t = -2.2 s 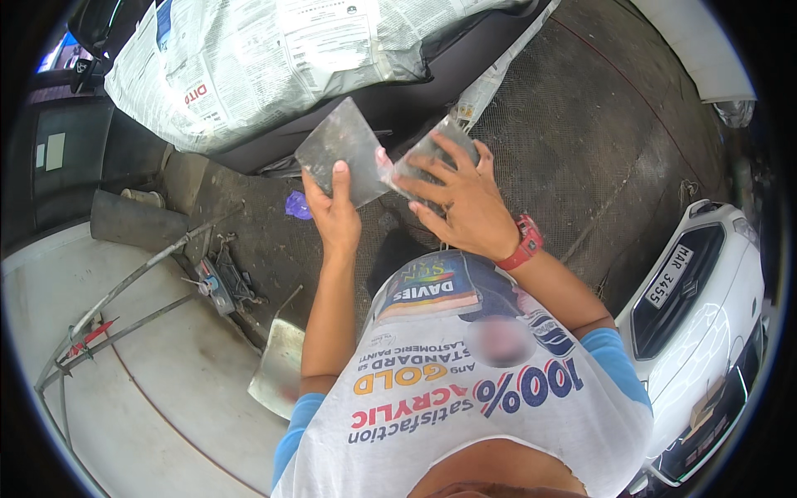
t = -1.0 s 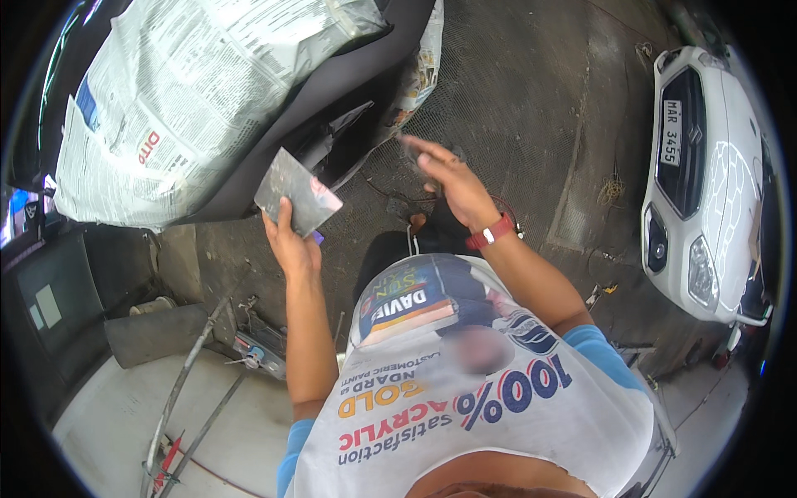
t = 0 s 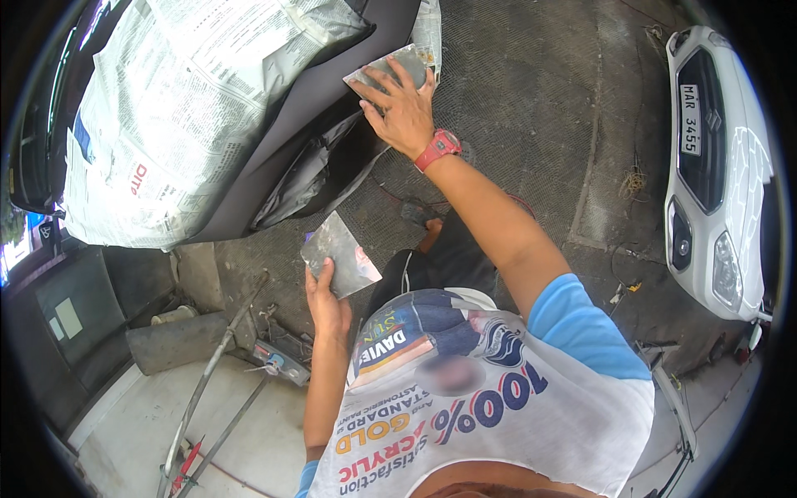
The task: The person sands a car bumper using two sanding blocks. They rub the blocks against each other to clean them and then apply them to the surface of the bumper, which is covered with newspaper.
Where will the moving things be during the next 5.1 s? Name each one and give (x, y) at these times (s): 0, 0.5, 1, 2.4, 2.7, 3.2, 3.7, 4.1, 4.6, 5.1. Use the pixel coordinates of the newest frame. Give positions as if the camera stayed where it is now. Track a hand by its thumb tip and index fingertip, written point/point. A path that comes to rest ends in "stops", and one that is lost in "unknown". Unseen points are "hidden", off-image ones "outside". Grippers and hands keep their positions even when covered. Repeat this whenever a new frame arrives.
gray metal putty spreader: (340, 254) (344, 252) (344, 247) (331, 235) (340, 242) (343, 237) (342, 237) (344, 235) (319, 203) (288, 198)
gray metal putty spreader: (387, 78) (385, 77) (385, 79) (390, 82) (385, 78) (386, 79) (385, 79) (383, 76) (357, 142) (371, 167)
left hand: (327, 260)/(321, 246) (331, 257)/(325, 245) (331, 252)/(325, 238) (318, 239)/(312, 226) (329, 246)/(323, 234) (332, 241)/(327, 228) (332, 240)/(327, 227) (332, 238)/(327, 226) (303, 208)/(299, 193) (283, 208)/(262, 199)
right hand: (365, 104)/(352, 84) (364, 104)/(350, 84) (363, 106)/(349, 86) (370, 113)/(356, 94) (366, 108)/(351, 89) (366, 109)/(352, 91) (365, 110)/(351, 92) (363, 106)/(348, 85) (363, 176)/(345, 156) (367, 217)/(343, 201)

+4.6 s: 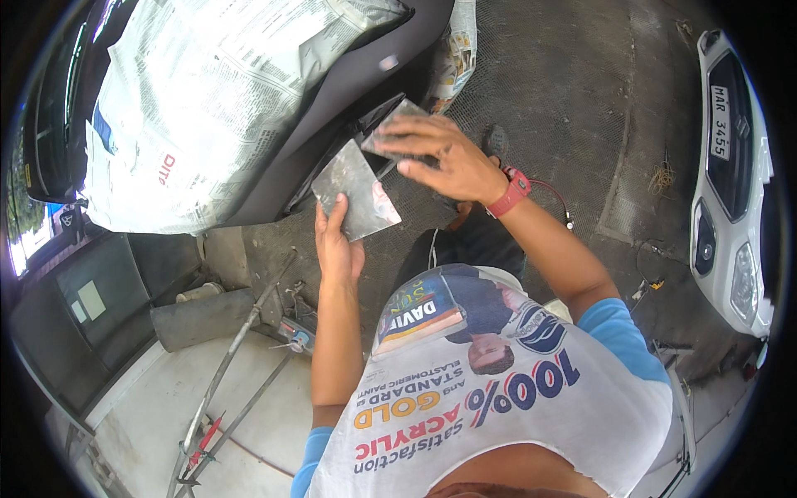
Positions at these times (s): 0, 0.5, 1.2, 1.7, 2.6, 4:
gray metal putty spreader: (356, 190) (325, 186) (371, 224) (379, 226) (380, 220) (366, 206)
gray metal putty spreader: (397, 132) (412, 158) (427, 70) (425, 67) hidden (420, 172)
left hand: (340, 196)/(335, 180) (320, 197)/(298, 186) (359, 228)/(352, 212) (371, 229)/(365, 214) (371, 224)/(366, 209) (358, 213)/(345, 198)
right hand: (404, 167)/(384, 146) (408, 209)/(383, 192) (406, 99)/(394, 77) (404, 95)/(391, 74) unknown

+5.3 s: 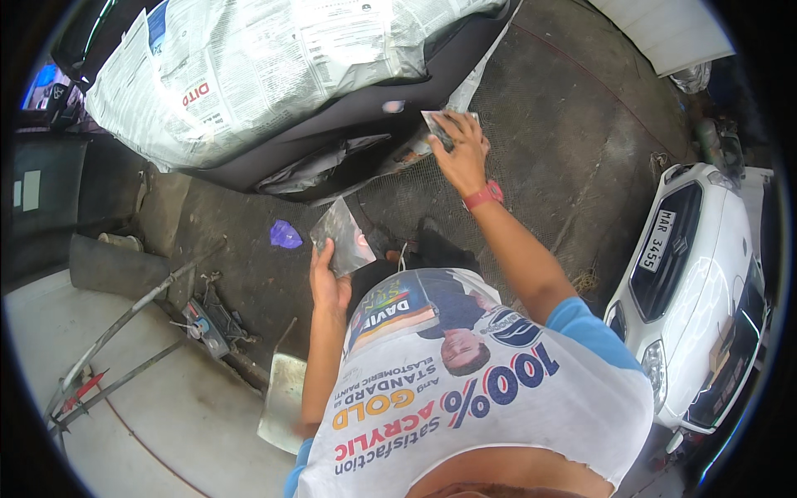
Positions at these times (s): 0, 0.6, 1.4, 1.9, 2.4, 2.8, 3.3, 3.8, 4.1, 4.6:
gray metal putty spreader: (341, 237) (354, 263) (346, 263) (291, 312) (241, 396) (223, 393) (194, 368) (170, 359) (155, 354) (150, 388)
gray metal putty spreader: (451, 128) (432, 115) (422, 209) (289, 266) (250, 414) (208, 389) (166, 340) (172, 317) (161, 326) (144, 370)
left hand: (328, 240)/(329, 227) (342, 268)/(338, 258) (336, 267)/(331, 252) (278, 321)/(268, 305) (242, 405)/(238, 396) (222, 403)/(219, 394) (187, 374)/(187, 363) (165, 359)/(181, 367) (152, 348)/(149, 354) (155, 385)/(145, 390)
right hand: (433, 140)/(435, 119) (412, 129)/(408, 110) (433, 197)/(416, 189) (310, 271)/(281, 270) (268, 408)/(258, 428) (217, 389)/(199, 389) (159, 343)/(160, 335) (165, 313)/(167, 308) (153, 322)/(155, 321) (141, 373)/(140, 368)

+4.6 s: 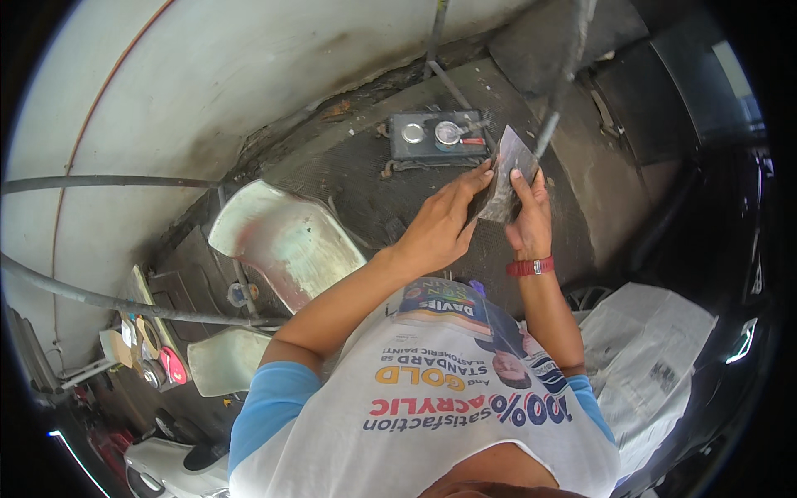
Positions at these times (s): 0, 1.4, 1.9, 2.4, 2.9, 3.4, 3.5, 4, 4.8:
gray metal putty spreader: (481, 193) (282, 27) (229, 34) (225, 68) (226, 67) (224, 70) (224, 71) (222, 72) (357, 40)
gray metal putty spreader: (511, 174) (343, 12) (301, 1) outside outside outside outside outside (403, 27)
left hand: (476, 214)/(486, 174) (286, 22)/(279, 26) (233, 33)/(228, 36) (225, 68)/(223, 72) (226, 67)/(225, 71) (225, 70)/(223, 73) (224, 71)/(223, 74) (218, 71)/(220, 75) (352, 35)/(364, 32)
right hand: (516, 170)/(517, 154) (347, 8)/(350, 3) (313, 2)/outside outside outside outside outside outside (411, 33)/(414, 31)

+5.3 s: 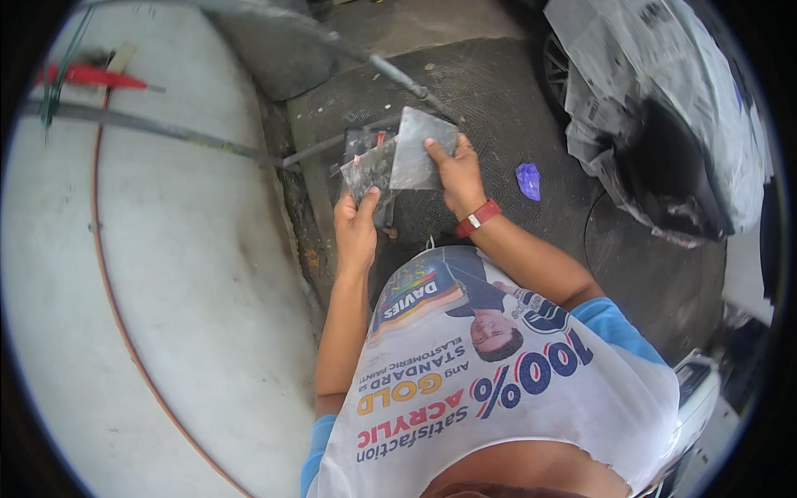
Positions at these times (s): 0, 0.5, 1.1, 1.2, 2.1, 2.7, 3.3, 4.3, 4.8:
gray metal putty spreader: (371, 172) (483, 126) (541, 85) (555, 86) (593, 86) (653, 193) (676, 286) (700, 305) (704, 311)
gray metal putty spreader: (423, 149) (505, 117) (576, 120) (582, 129) (609, 129) (649, 206) (666, 311) (686, 327) (695, 332)
left hand: (372, 189)/(374, 174) (506, 135)/(487, 134) (548, 100)/(541, 88) (553, 92)/(546, 85) (595, 98)/(579, 94) (646, 189)/(636, 179) (669, 300)/(665, 290) (702, 306)/(696, 305) (703, 320)/(699, 315)
right hand: (426, 140)/(434, 134) (514, 106)/(510, 97) (593, 116)/(574, 106) (591, 124)/(577, 117) (622, 128)/(621, 134) (665, 215)/(655, 200) (668, 321)/(660, 325) (689, 333)/(687, 325) (699, 334)/(694, 334)

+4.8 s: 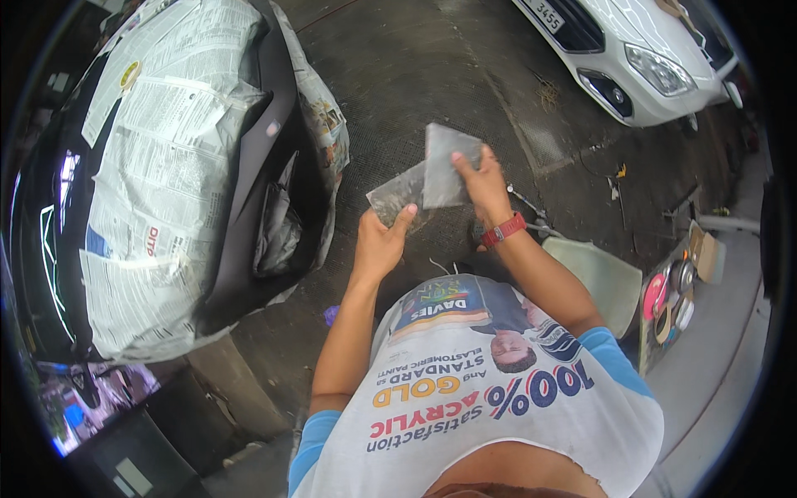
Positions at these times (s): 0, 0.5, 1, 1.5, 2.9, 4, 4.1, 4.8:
gray metal putty spreader: (398, 195) (474, 204) (457, 196) (506, 172) (474, 185) (484, 203) (483, 195) (474, 204)
gray metal putty spreader: (452, 166) (506, 145) (523, 180) (530, 120) (507, 161) (502, 147) (505, 134) (530, 201)
left hand: (415, 209)/(410, 201) (482, 203)/(469, 200) (462, 196)/(447, 199) (518, 189)/(505, 188) (496, 207)/(458, 185) (515, 198)/(484, 188) (513, 197)/(482, 186) (506, 201)/(427, 193)
right hand: (453, 155)/(457, 152) (508, 140)/(506, 133) (530, 179)/(517, 165) (542, 128)/(537, 116) (507, 144)/(503, 132) (503, 141)/(492, 120) (502, 128)/(492, 111) (530, 179)/(499, 176)

